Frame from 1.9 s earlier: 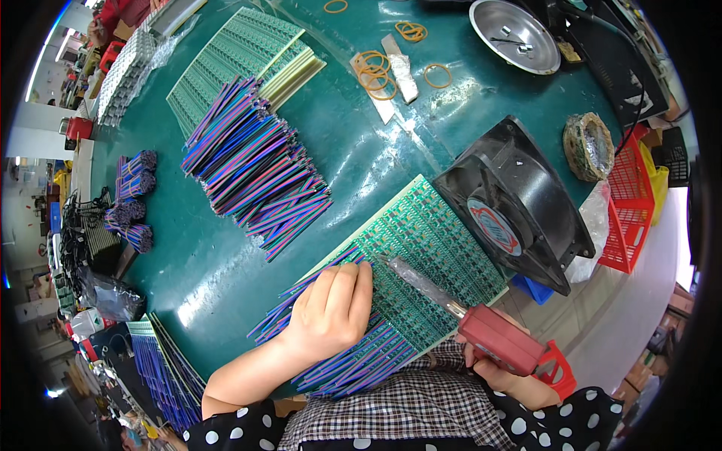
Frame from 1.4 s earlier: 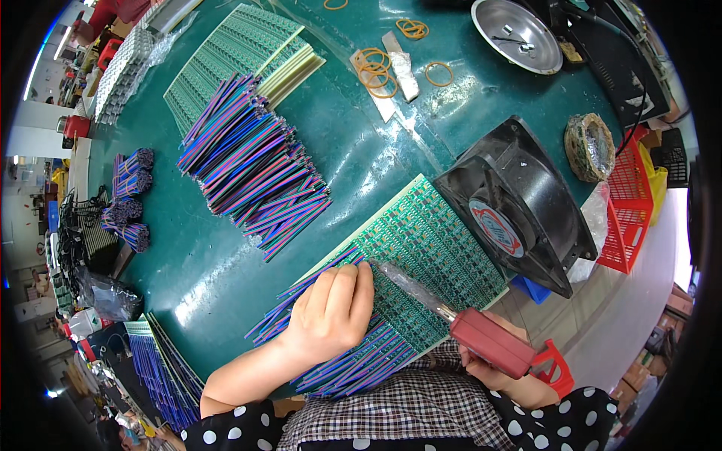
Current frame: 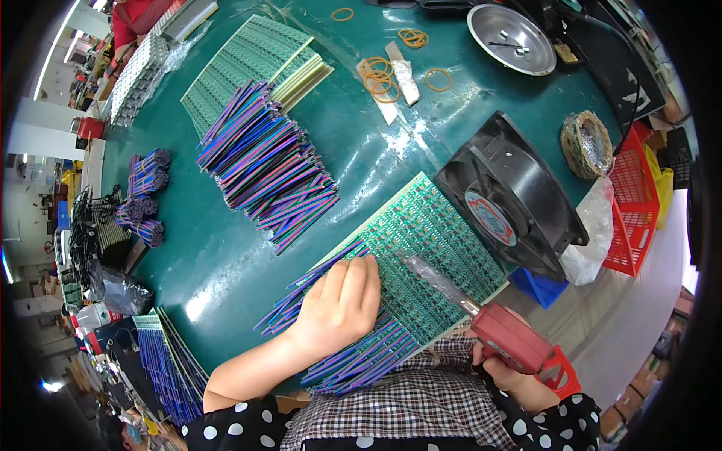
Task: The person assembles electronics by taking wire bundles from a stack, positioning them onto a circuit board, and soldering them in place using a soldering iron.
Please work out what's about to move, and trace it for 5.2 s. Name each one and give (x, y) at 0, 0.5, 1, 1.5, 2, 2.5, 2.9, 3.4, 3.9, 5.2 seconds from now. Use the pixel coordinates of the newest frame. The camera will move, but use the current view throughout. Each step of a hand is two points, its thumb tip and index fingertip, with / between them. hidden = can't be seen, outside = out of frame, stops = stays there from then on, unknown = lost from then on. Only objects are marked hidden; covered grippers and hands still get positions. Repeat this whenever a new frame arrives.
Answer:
red soldering gun: (499, 329) (481, 329) (496, 324) (496, 326) (502, 328) (493, 335) (497, 333) (475, 326) (473, 345) (506, 321)
multicolored ribbon wire: (343, 259) (344, 259) (337, 269) (330, 278) hidden hidden hidden hidden hidden hidden
multicolored ribbon wire: hidden hidden hidden (327, 199) (366, 258) (350, 275) (349, 275) hidden hidden (350, 280)
left hand: (362, 279)/(365, 259) (362, 282)/(369, 260) (361, 285)/(373, 261) (321, 201)/(320, 191) (357, 266)/(366, 246) (363, 284)/(370, 263) (363, 287)/(374, 269) (412, 360)/(426, 357) (419, 378)/(431, 374) (369, 299)/(378, 277)
right hand: (463, 354)/(477, 322) (450, 362)/(476, 311) (465, 354)/(474, 322) (467, 356)/(479, 319) (472, 358)/(483, 319) (462, 364)/(474, 327) (460, 369)/(477, 325) (429, 369)/(461, 304) (432, 381)/(464, 325) (471, 360)/(490, 307)

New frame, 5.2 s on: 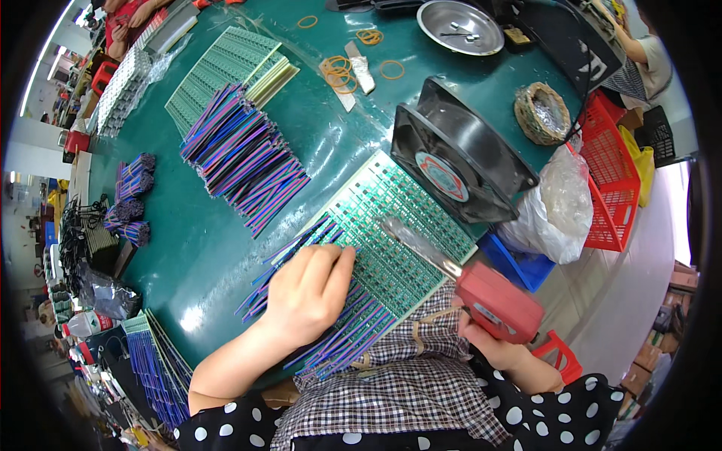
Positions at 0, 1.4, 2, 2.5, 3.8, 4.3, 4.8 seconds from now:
red soldering gun: (485, 292) (474, 309) (465, 314) (468, 312) (484, 306) (484, 315) (474, 310)
multicolored ribbon wire: (322, 255) (326, 253) (327, 252) (328, 252) (307, 272) hidden hidden
multicolored ribbon wire: hidden hidden hidden hidden (278, 197) (330, 261) (332, 259)
left hand: (341, 273)/(347, 249) (338, 262)/(341, 242) (339, 262)/(343, 243) (339, 264)/(344, 245) (287, 187)/(288, 177) (345, 270)/(351, 249) (344, 272)/(350, 245)
right hand: (454, 335)/(466, 279) (442, 345)/(458, 289) (439, 351)/(454, 296) (438, 347)/(456, 289) (457, 335)/(465, 299) (456, 344)/(466, 306) (443, 349)/(462, 291)

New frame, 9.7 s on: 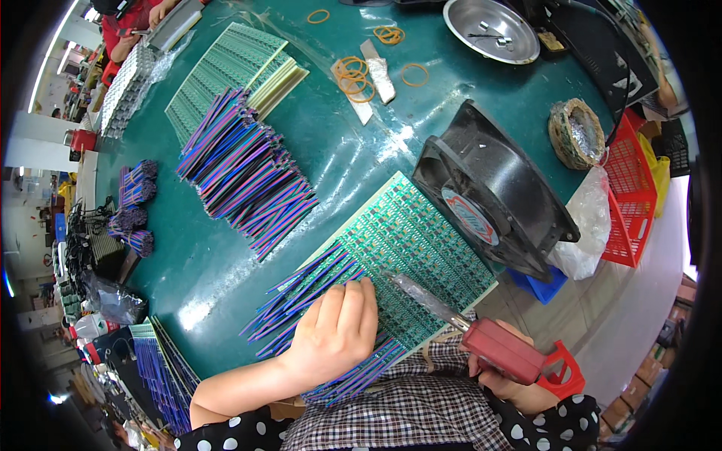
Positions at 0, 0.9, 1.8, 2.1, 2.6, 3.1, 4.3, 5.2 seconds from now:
red soldering gun: (491, 343) (504, 336) (494, 347) stops
multicolored ribbon wire: (345, 289) (327, 305) hidden hidden hidden hidden hidden hidden
multicolored ribbon wire: hidden (289, 237) (350, 292) (350, 292) (346, 295) (347, 294) (336, 313) hidden
multicolored ribbon wire: hidden hidden hidden hidden hidden hidden (287, 234) (348, 303)
left hand: (352, 308)/(363, 280) (310, 239)/(310, 224) (357, 309)/(369, 282) (364, 304)/(368, 285) (362, 294)/(365, 289) (364, 292)/(363, 293) (297, 230)/(295, 221) (359, 314)/(372, 288)
right hand: (463, 377)/(478, 327) (471, 368)/(485, 327) (463, 381)/(482, 328) (455, 383)/(478, 330) (459, 392)/(476, 340) (460, 393)/(477, 342) (456, 384)/(479, 330) (464, 386)/(478, 334)

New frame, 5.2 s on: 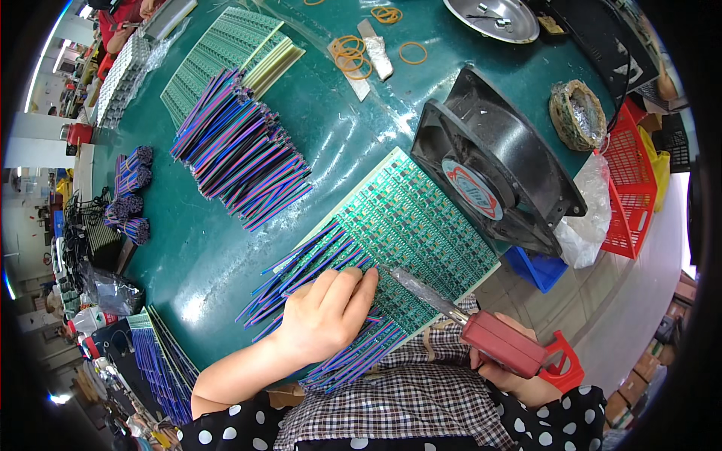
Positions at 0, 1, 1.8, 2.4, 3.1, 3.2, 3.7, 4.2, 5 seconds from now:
red soldering gun: (491, 336) (507, 331) (508, 332) (495, 339) (495, 342) (491, 344) (487, 347) (490, 344) (510, 331)
multicolored ribbon wire: (344, 285) (329, 278) (352, 292) (354, 284) (354, 283) (354, 283) (355, 284) (353, 284) (338, 306)
left hand: (356, 297)/(369, 270) (349, 274)/(349, 272) (367, 307)/(379, 282) (363, 296)/(372, 273) (364, 300)/(375, 271) (363, 298)/(373, 271) (368, 288)/(372, 274) (368, 288)/(372, 276) (305, 221)/(306, 209)
right hand: (465, 373)/(478, 319) (474, 357)/(484, 325) (474, 362)/(487, 326) (462, 374)/(482, 322) (463, 380)/(483, 328) (461, 379)/(481, 326) (459, 383)/(481, 331) (461, 378)/(480, 328) (481, 371)/(506, 309)

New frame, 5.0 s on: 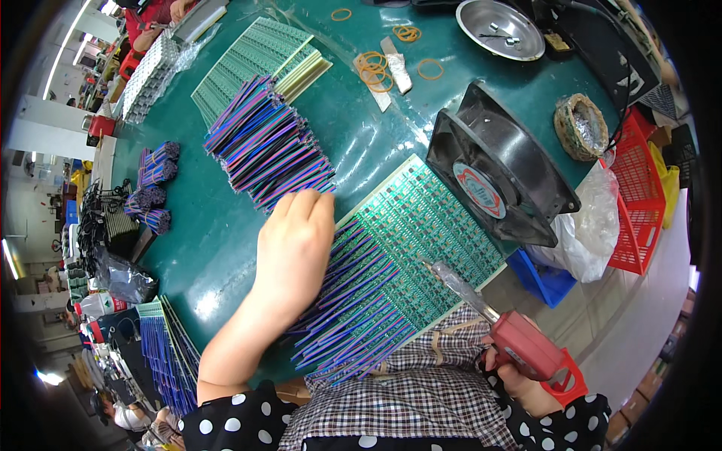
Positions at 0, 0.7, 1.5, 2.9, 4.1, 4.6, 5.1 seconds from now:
red soldering gun: (514, 335) (513, 342) (499, 349) (497, 350) (517, 354) (625, 224) (617, 291)
multicolored ribbon wire: (322, 196) (368, 291) (371, 288) (369, 290) (372, 290) hidden hidden
left hand: (325, 220)/(326, 209) (380, 301)/(391, 283) (380, 302)/(393, 276) (385, 293)/(390, 279) (392, 302)/(399, 280) (384, 304)/(388, 285) (315, 204)/(314, 203)
right hand: (486, 373)/(511, 313) (478, 372)/(498, 332) (467, 380)/(491, 331) (468, 383)/(491, 335) (478, 387)/(498, 339) (599, 240)/(618, 219) (597, 306)/(611, 282)

